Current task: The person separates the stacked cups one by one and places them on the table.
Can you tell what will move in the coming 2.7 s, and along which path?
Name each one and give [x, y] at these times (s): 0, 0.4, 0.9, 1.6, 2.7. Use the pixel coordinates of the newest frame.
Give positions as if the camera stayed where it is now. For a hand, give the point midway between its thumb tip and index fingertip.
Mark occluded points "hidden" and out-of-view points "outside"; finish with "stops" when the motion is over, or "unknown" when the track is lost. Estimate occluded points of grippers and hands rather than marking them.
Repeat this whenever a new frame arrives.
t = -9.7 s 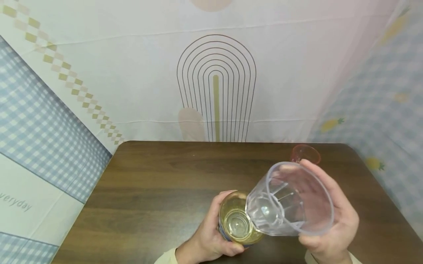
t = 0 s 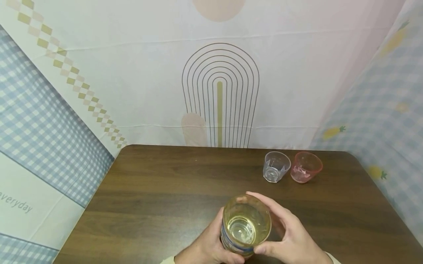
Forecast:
yellow translucent cup: [246, 222] [245, 226] [244, 224] [249, 219] [263, 203]
right hand: [253, 219] [251, 223] [250, 220] [258, 213] [272, 200]

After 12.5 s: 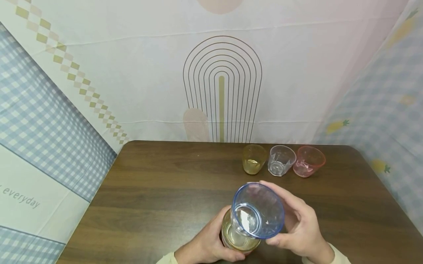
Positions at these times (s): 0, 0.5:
blue translucent cup: [256, 212] [256, 182]
right hand: [265, 209] [266, 182]

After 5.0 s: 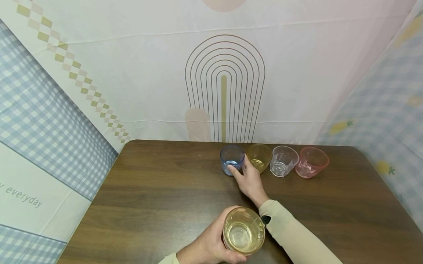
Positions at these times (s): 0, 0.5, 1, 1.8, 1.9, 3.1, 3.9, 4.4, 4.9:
right hand: [236, 158] [240, 162] [246, 169] [256, 181] [256, 186] [251, 226] [246, 229] stops

